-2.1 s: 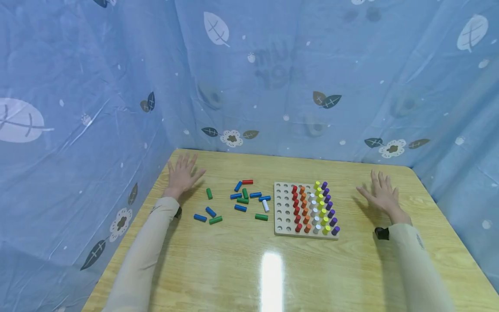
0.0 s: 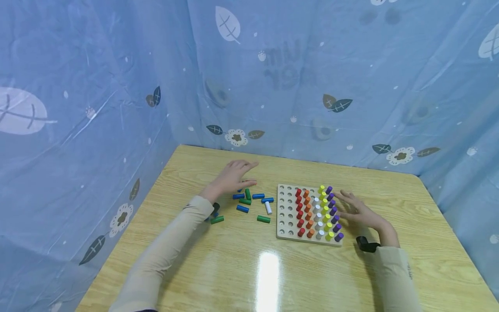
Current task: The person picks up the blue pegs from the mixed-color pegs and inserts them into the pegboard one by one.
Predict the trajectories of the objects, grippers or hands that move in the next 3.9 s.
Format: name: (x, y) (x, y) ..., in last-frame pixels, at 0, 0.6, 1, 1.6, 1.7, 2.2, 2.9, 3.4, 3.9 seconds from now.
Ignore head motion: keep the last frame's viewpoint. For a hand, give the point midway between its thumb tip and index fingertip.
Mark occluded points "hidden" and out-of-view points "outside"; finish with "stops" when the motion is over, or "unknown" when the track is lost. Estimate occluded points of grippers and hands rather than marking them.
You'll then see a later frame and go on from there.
blue peg: (267, 200) (267, 200) (267, 200) (267, 200) (267, 200) (267, 200) (272, 198) (272, 196) (274, 193)
left hand: (259, 173) (266, 183) (270, 188) (273, 196) (273, 197) (274, 200) (275, 199) (275, 197) (277, 194)

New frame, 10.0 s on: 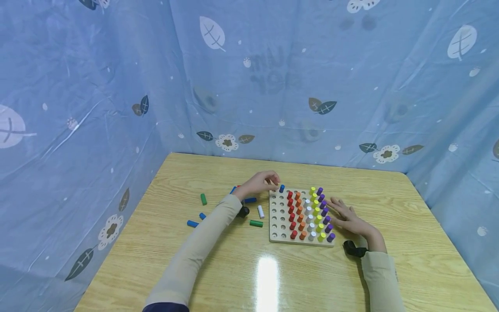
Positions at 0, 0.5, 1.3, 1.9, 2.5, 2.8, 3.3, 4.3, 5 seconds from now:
blue peg: (251, 200) (251, 200) (251, 200) (251, 200) (251, 200) (253, 199) (254, 199) (262, 192) (268, 192)
left hand: (280, 186) (275, 186) (266, 188) (259, 193) (257, 198) (256, 199) (256, 199) (264, 193) (271, 193)

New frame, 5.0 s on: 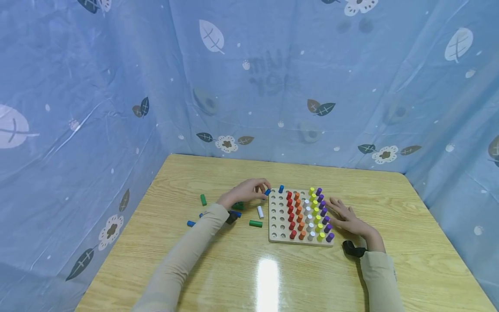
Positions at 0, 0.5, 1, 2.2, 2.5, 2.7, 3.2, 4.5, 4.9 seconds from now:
blue peg: (267, 192) (272, 194) (277, 194) (282, 193) stops
left hand: (271, 194) (275, 196) (280, 196) (286, 195) (286, 195) (286, 195) (285, 196) (270, 190) (263, 185)

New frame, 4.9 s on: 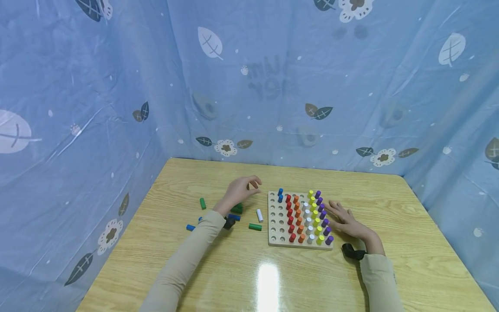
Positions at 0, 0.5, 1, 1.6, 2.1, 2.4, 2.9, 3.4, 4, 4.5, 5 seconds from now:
blue peg: (232, 195) (232, 195) (232, 195) (232, 195) (232, 195) (233, 194) (233, 193) (232, 192) (236, 189) (241, 189) (250, 192)
left hand: (262, 188) (255, 187) (248, 186) (240, 188) (236, 192) (237, 193) (236, 194) (234, 193) (238, 192) (244, 192) (251, 193)

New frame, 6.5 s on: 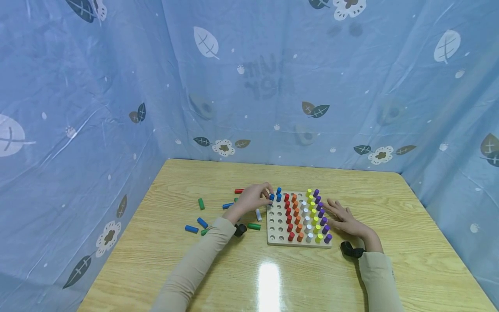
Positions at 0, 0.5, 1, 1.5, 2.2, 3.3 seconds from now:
blue peg: (271, 198) (278, 200) (279, 201) stops
left hand: (274, 200) (280, 204) (282, 204) (281, 205) (273, 201) (253, 196)

